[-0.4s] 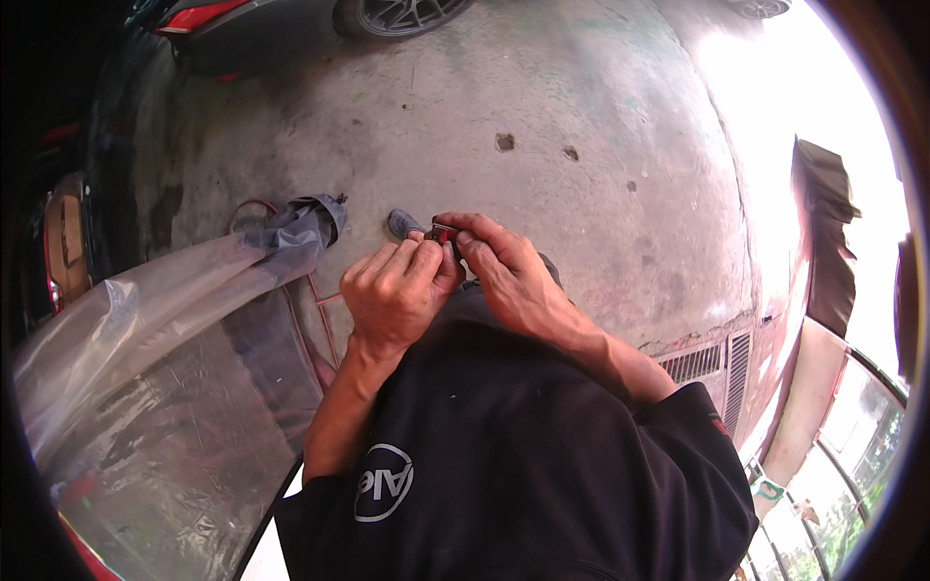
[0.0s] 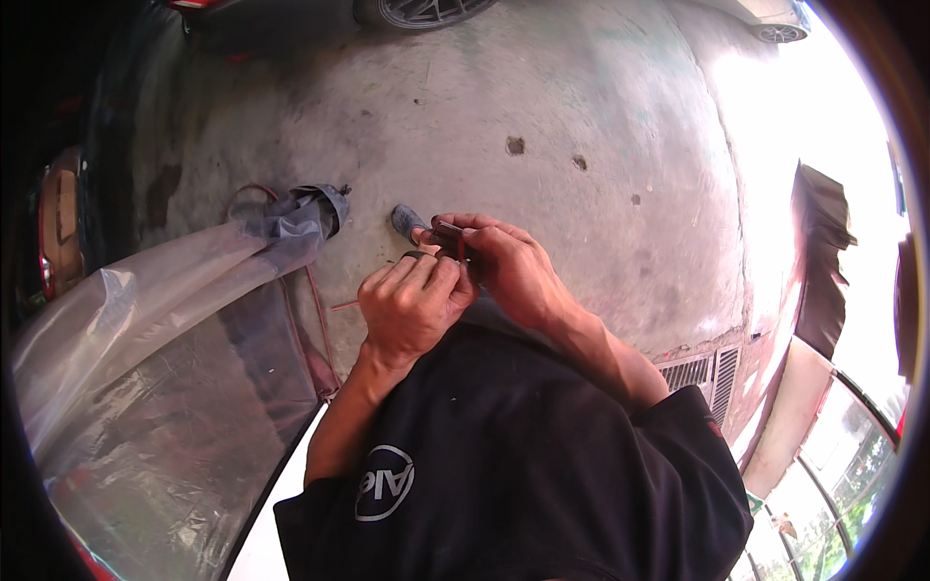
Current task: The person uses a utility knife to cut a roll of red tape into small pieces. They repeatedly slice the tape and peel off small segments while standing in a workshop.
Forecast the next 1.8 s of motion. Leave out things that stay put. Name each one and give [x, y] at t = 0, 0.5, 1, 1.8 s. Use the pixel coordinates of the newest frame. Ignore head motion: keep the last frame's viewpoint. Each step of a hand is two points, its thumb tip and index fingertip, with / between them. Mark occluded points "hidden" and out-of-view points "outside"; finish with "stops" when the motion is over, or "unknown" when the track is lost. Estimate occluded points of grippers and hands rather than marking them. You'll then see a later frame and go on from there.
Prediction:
red tape: [461, 250] [336, 206] [218, 181] hidden
utility knife: [448, 232] [352, 122] [240, 82] [124, 73]
left hand: [455, 262]/[443, 277] [329, 211]/[320, 216] [222, 200]/[213, 190] [132, 141]/[137, 143]
right hand: [475, 231]/[443, 223] [363, 121]/[347, 119] [240, 83]/[238, 86] [123, 66]/[125, 70]

